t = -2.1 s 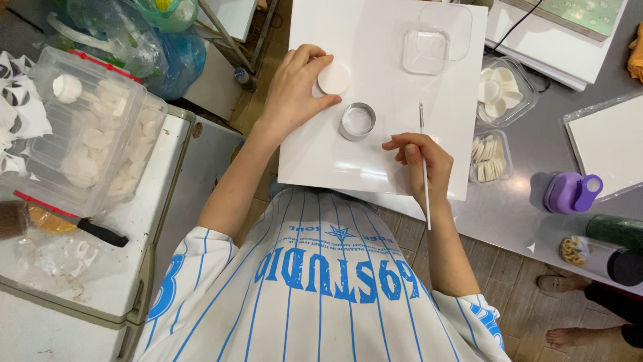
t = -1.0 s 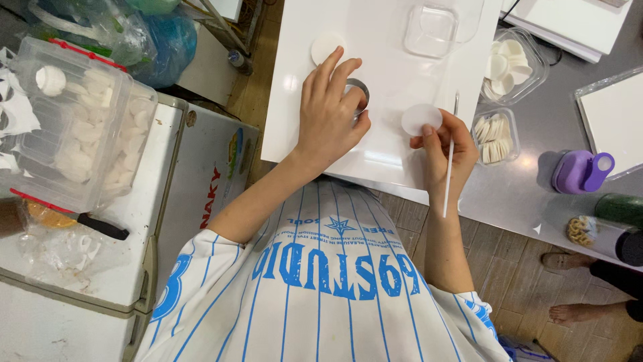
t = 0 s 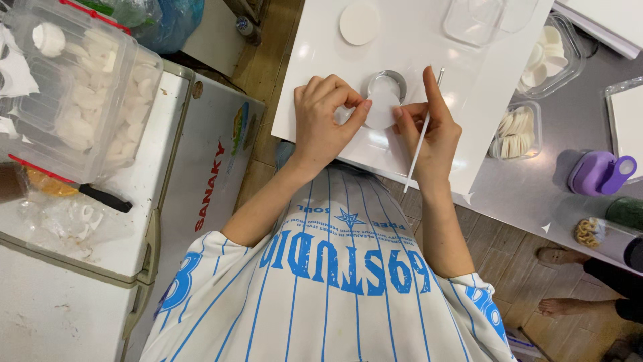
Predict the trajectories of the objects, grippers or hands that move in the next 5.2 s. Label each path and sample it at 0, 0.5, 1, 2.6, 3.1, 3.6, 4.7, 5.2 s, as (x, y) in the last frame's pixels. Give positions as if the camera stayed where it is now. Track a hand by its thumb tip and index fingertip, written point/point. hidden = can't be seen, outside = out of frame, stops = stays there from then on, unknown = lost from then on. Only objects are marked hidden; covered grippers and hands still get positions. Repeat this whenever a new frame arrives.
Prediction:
thin white paintbrush: (423, 131) (421, 130) (421, 130) (539, 83) hidden hidden (470, 116) (475, 117)
round metal ring mold: (386, 88) (386, 88) (386, 88) (390, 92) (391, 95) (394, 100) stops
left hand: (370, 104)/(358, 110) (368, 104)/(358, 112) (366, 105)/(356, 110) (380, 109)/(368, 107) (385, 114)/(376, 113) (387, 121)/(377, 120) stops
right hand: (396, 110)/(428, 68) (395, 109)/(429, 67) (393, 111)/(427, 68) (502, 47)/(512, 16) unknown

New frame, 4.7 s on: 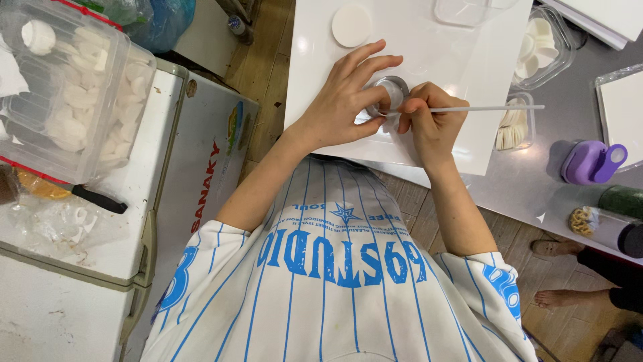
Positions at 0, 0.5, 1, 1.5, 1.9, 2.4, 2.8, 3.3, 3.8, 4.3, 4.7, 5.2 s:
thin white paintbrush: (464, 109) (469, 110) (509, 121) (505, 117) (502, 117) (461, 127) (454, 133) (416, 132) (415, 128) (416, 127) stops
thin white paper disc: hidden hidden hidden (345, 21) (344, 19) (417, 98) (412, 100) (377, 116) (377, 117) (377, 117) (376, 117) (378, 112)
left hand: (378, 119)/(373, 112) (379, 118)/(372, 114) (391, 113)/(381, 108) (354, 46)/outside (355, 48)/outside (405, 137)/(402, 83) (380, 115)/(378, 109) (363, 110)/(352, 116) (364, 111)/(353, 117) (365, 114)/(352, 120) (364, 113)/(351, 119) (380, 119)/(369, 115)
right hand: (412, 100)/(408, 114) (412, 101)/(418, 119) (486, 104)/(457, 108) (488, 95)/(454, 102) (484, 93)/(451, 97) (424, 97)/(434, 86) (421, 106)/(428, 88) (388, 120)/(408, 74) (389, 115)/(411, 72) (388, 111)/(408, 73) (387, 111)/(408, 71) (385, 114)/(402, 80)

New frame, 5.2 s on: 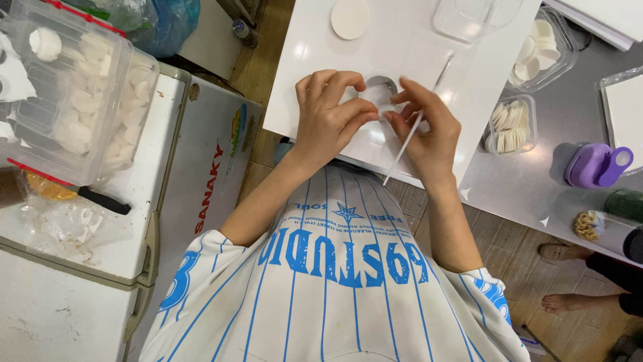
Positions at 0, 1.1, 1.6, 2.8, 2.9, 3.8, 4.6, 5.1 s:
thin white paintbrush: (417, 121) hidden (472, 122) (522, 112) (519, 111) (511, 118) (428, 139) (434, 128)
round metal ring mold: (379, 95) (396, 94) (396, 101) (392, 98) (393, 96) (382, 99) stops
thin white paper disc: (380, 111) (395, 112) (395, 119) hidden hidden hidden hidden hidden
thin white paper disc: hidden hidden hidden hidden hidden (346, 26) (381, 131) (379, 121)
left hand: (381, 117)/(371, 113) (396, 121)/(380, 120) (392, 128)/(379, 121) (397, 128)/(383, 114) (412, 122)/(394, 109) (359, 54)/(343, 3) (377, 123)/(376, 99) (369, 114)/(356, 102)
right hand: (386, 112)/(403, 78) outside (421, 111)/(438, 115) (498, 92)/(489, 93) (502, 91)/(490, 91) (499, 97)/(482, 95) (391, 127)/(422, 132) (394, 115)/(424, 123)

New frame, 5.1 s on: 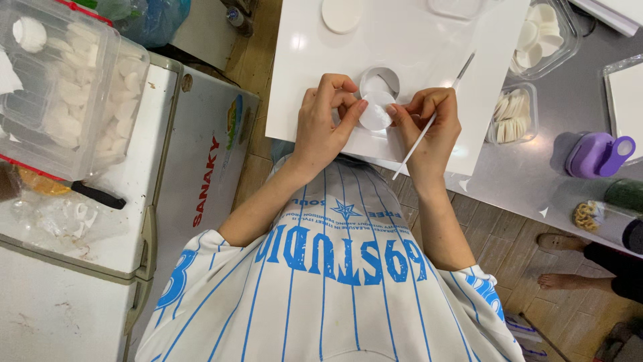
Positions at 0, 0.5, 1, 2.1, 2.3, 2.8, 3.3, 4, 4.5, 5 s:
thin white paintbrush: (433, 117) (432, 115) (431, 114) (412, 109) (414, 106) hidden hidden (461, 114) (464, 110) (502, 112)
thin white paper disc: (376, 111) (374, 110) (373, 109) (379, 108) (380, 107) (382, 96) (387, 102) (386, 105) (385, 104) hidden
left hand: (365, 103)/(352, 91) (363, 101)/(351, 92) (359, 102)/(350, 88) (377, 109)/(370, 106) (377, 116)/(372, 103) (380, 104)/(371, 97) (386, 107)/(376, 102) (380, 113)/(373, 103) (381, 111)/(374, 104) (388, 122)/(380, 102)
right hand: (392, 104)/(423, 112) (391, 101)/(420, 110) (388, 101)/(418, 109) (396, 111)/(406, 119) (398, 108)/(404, 112) unknown

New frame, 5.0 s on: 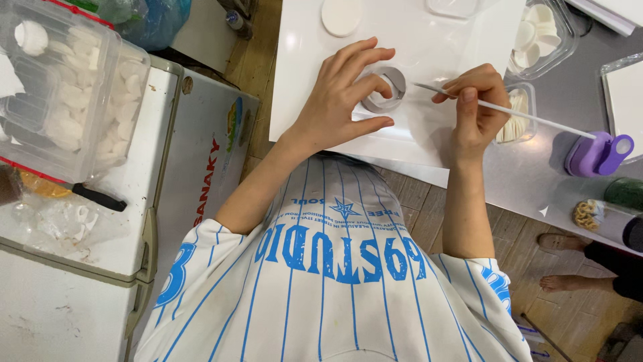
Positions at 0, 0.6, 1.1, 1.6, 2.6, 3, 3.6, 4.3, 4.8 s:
thin white paintbrush: (502, 110) (506, 106) (501, 99) (441, 110) (427, 129) (429, 129) (428, 127) (417, 116) hidden
thin white paper disc: hidden hidden (337, 7) (350, 42) (377, 113) (379, 114) (378, 114) (381, 110) (387, 102)
left hand: (387, 122)/(379, 102) (345, 63)/(348, 26) (343, 37)/outside (379, 87)/(375, 23) (364, 101)/(351, 89) (365, 101)/(352, 89) (366, 104)/(357, 95) (376, 114)/(369, 104) (381, 109)/(369, 103)
right hand: (468, 88)/(454, 91) (472, 80)/(461, 88) (466, 75)/(457, 82) (412, 90)/(425, 92) (394, 106)/(422, 117) (396, 106)/(424, 117) (395, 105)/(423, 116) (394, 110)/(411, 116) outside/(540, 12)

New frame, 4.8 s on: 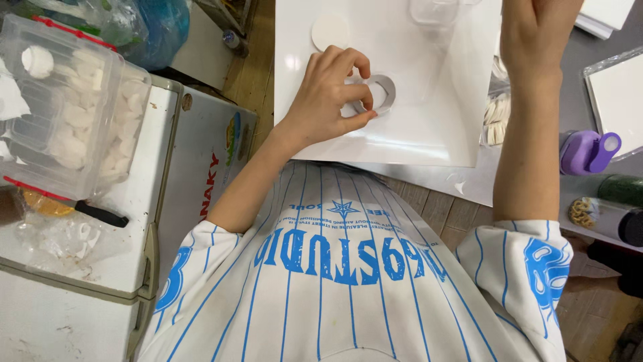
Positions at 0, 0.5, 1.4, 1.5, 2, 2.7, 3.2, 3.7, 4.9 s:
thin white paintbrush: hidden hidden (455, 152) (463, 148) (456, 119) (458, 117) (459, 114) (479, 106) (402, 101)
left hand: (371, 117)/(360, 112) (379, 117)/(367, 116) (380, 124)/(367, 122) (381, 125)/(367, 121) (380, 130)/(368, 119) (378, 130)/(366, 119) (379, 130)/(366, 119) (345, 65)/(332, 14) (337, 101)/(350, 57)

